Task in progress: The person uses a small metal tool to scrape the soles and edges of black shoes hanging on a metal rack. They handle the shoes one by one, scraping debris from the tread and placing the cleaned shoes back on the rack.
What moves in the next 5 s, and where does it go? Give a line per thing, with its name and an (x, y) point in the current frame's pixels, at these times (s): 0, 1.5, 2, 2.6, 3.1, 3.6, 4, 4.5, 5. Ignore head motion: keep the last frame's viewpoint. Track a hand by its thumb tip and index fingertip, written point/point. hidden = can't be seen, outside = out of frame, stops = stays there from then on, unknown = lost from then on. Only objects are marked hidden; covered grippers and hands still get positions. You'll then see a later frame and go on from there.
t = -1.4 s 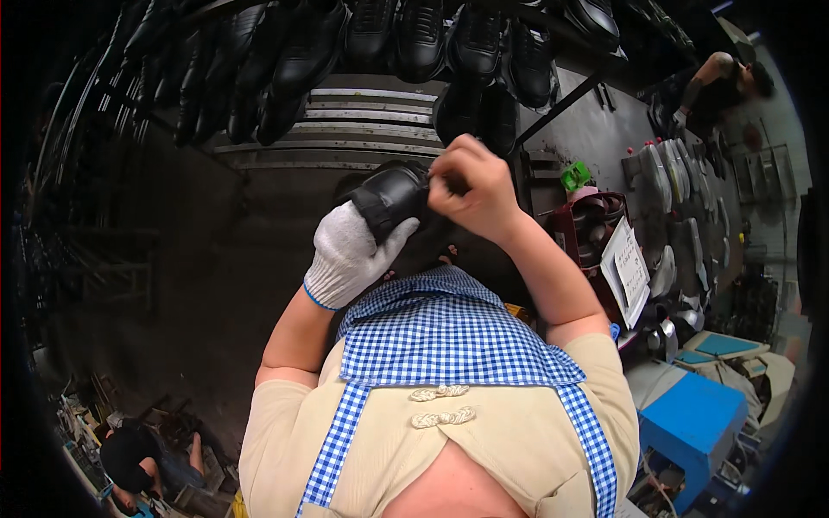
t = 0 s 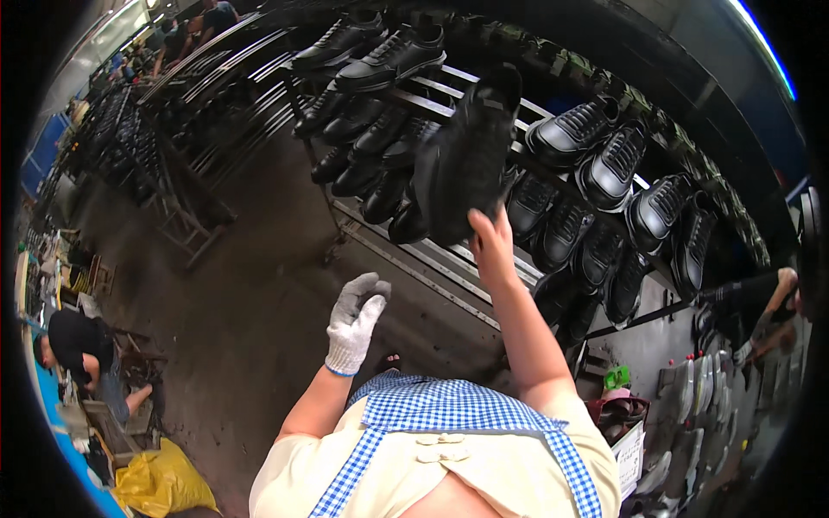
black leather shoe: (468, 155) (481, 276) (425, 251) (342, 244) (351, 269) (355, 266) (366, 258) (365, 207) (369, 188)
small metal scraping tool: hidden hidden (515, 300) (496, 190) (436, 287) (408, 291) (413, 283) (510, 184) (497, 158)
left hand: (378, 299)/(374, 278) (456, 337)/(455, 304) (416, 321)/(409, 279) (337, 302)/(370, 285) (365, 312)/(406, 300) (372, 318)/(411, 311) (365, 314)/(405, 303) (358, 275)/(390, 257) (345, 247)/(375, 255)
right hand: (472, 213)/(478, 193) (471, 343)/(497, 307) (493, 298)/(493, 287) (484, 200)/(492, 175) (409, 314)/(405, 282) (387, 328)/(389, 286) (381, 312)/(391, 277) (506, 197)/(519, 173) (502, 169)/(512, 143)

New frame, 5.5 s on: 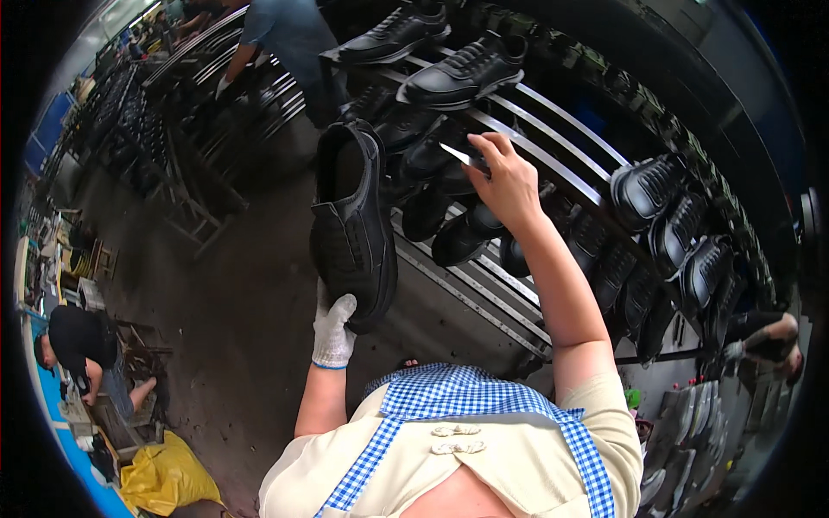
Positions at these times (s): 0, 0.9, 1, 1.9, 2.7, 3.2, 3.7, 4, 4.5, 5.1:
black leather shoe: (352, 223) (350, 234) (353, 235) (376, 277) (442, 330) (497, 345) (518, 353) (519, 347) (481, 318) (460, 299)
small metal scraping tool: (461, 157) (540, 245) (542, 259) hidden hidden hidden hidden (578, 341) (592, 247) (597, 211)
left hand: (352, 299)/(338, 262) (317, 299)/(334, 290) (319, 299)/(336, 292) (361, 313)/(375, 325) (420, 354)/(437, 359) (473, 372)/(477, 370) (478, 380)/(481, 359) (472, 383)/(481, 360) (425, 368)/(442, 357) (410, 346)/(427, 340)
right hand: (472, 168)/(474, 140) (532, 243)/(536, 239) (533, 257)/(536, 253) (524, 253)/(529, 256) (499, 358)/(493, 358) (537, 371)/(529, 369) (551, 356)/(550, 337) (574, 351)/(564, 332) (597, 264)/(618, 236) (622, 224)/(627, 209)

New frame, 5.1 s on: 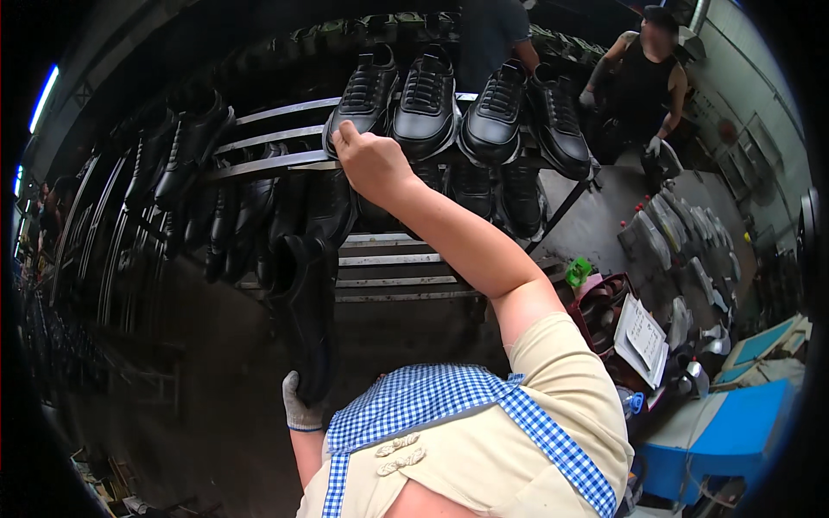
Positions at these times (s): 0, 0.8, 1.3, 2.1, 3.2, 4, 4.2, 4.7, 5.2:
black leather shoe: (304, 311) (280, 316) (240, 354) (208, 354) (129, 335) (138, 301) (141, 298) (134, 296) (146, 298)
small metal scraping tool: (317, 166) (290, 191) (170, 230) (177, 207) (136, 202) (136, 209) (136, 211) (151, 229) (189, 205)
black leather shoe: (192, 145) (192, 145) (192, 145) (176, 158) (172, 166) stops
black leather shoe: (149, 158) (149, 158) (149, 158) (149, 158) (149, 159) (137, 180) (144, 172) stops
left hand: (290, 372)/(307, 359) (280, 375)/(287, 358) (250, 405)/(255, 391) (226, 404)/(235, 392) (139, 364)/(150, 333) (147, 331)/(161, 310) (148, 330)/(162, 310) (141, 327)/(157, 302) (154, 337)/(174, 328)
right hand: (351, 153)/(346, 138) (287, 202)/(285, 177) (189, 225)/(164, 200) (190, 211)/(172, 184) (150, 196)/(139, 182) (138, 219)/(128, 195) (149, 215)/(131, 193) (154, 233)/(141, 213) (190, 212)/(168, 179)

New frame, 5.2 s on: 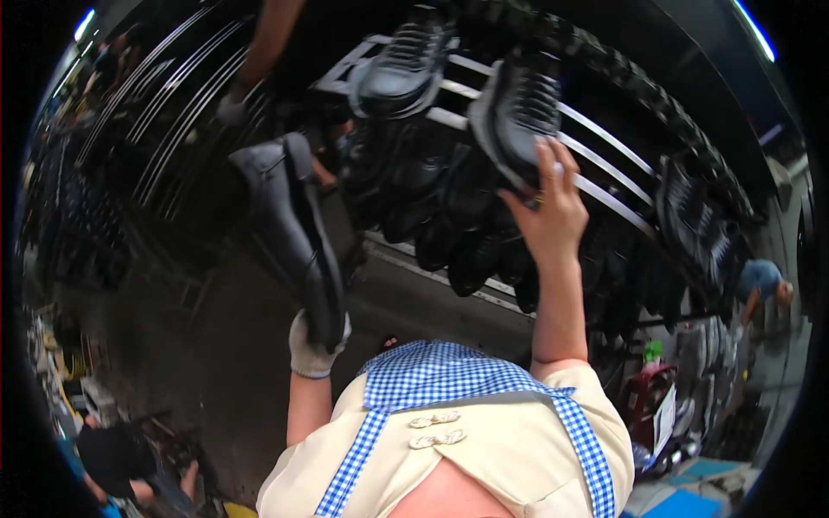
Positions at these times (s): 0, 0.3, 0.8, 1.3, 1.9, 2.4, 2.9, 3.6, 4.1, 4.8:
black leather shoe: (295, 236) (320, 228) (345, 222) (358, 224) (405, 215) (547, 236) (737, 278) (690, 224) (688, 235) (647, 232)
small metal scraping tool: (557, 203) (611, 221) (671, 246) (673, 251) (549, 234) hidden hidden (708, 326) (708, 332) (707, 342)
black leather shoe: (521, 114) (563, 121) (623, 158) (628, 165) (562, 129) stops
metal shoe rack: (505, 207) (505, 207) (505, 207) (505, 207) (505, 207) (505, 207) (505, 207) (558, 245) (528, 245) (537, 269)
left hand: (299, 303)/(337, 297) (302, 308)/(339, 299) (308, 310)/(336, 296) (311, 313)/(337, 295) (329, 306)/(366, 304) (420, 316)/(449, 297) (607, 211)/(597, 201) (557, 174)/(565, 167) (568, 198)/(570, 163) (525, 218)/(513, 194)
right hand: (512, 190)/(537, 140) (567, 183)/(591, 166) (652, 214)/(642, 215) (653, 219)/(642, 220) (536, 232)/(569, 205) (552, 334)/(553, 329) (599, 334)/(597, 330) (711, 317)/(705, 307) unknown

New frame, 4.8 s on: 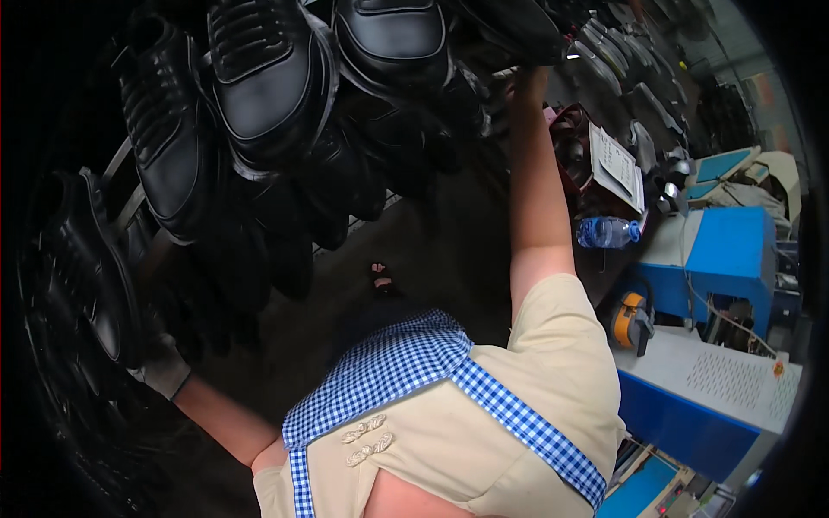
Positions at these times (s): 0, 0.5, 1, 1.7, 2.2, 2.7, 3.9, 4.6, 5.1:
black leather shoe: (93, 265) (104, 367) (159, 464) stops
small metal scraping tool: (567, 57) (582, 77) hidden hidden hidden hidden hidden hidden outside
metal shoe rack: (266, 207) (287, 172) (271, 184) (285, 207) (283, 196) (294, 189) (232, 219) (222, 222) (228, 210)
left hand: (119, 321)/(112, 302) (147, 302)/(112, 297) (151, 317)/(131, 334) (179, 372)/(145, 392) (193, 381)/(166, 399) (196, 404)/(179, 421) (204, 481)/(187, 467) (156, 476)/(138, 455) (105, 431)/(95, 406)
right hand: (540, 50)/(526, 45) (564, 69)/(538, 64) unknown

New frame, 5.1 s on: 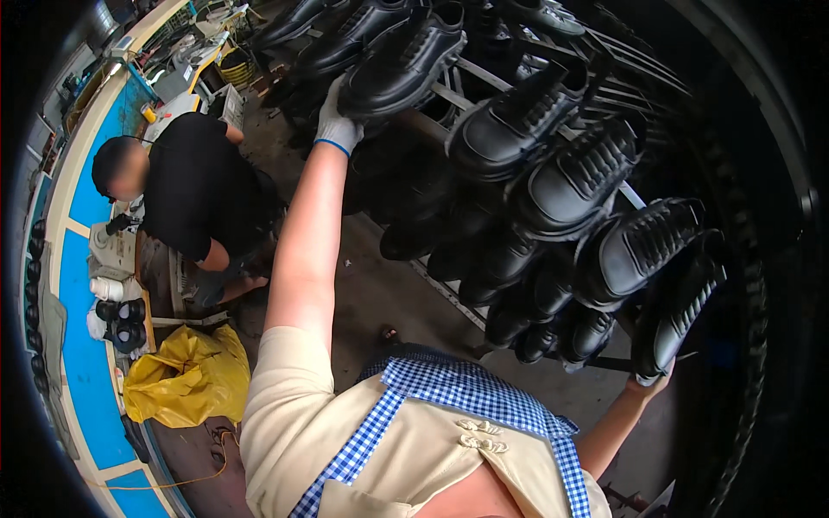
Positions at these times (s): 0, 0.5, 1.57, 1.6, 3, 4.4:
small metal scraping tool: (685, 355) (657, 320) hidden hidden (595, 246) hidden
metal shoe rack: (486, 188) (489, 228) (538, 308) (533, 308) (374, 179) (345, 121)
left hand: (341, 76)/(357, 72) (450, 171)/(458, 155) (293, 108)/(319, 94) (283, 105)/(310, 92) (319, 123)/(333, 113) (354, 90)/(364, 86)
right hand: (669, 358)/(667, 338) (641, 319)/(634, 300) (628, 398)/(601, 398) (620, 403)/(592, 403) (577, 242)/(562, 226) (599, 152)/(588, 140)

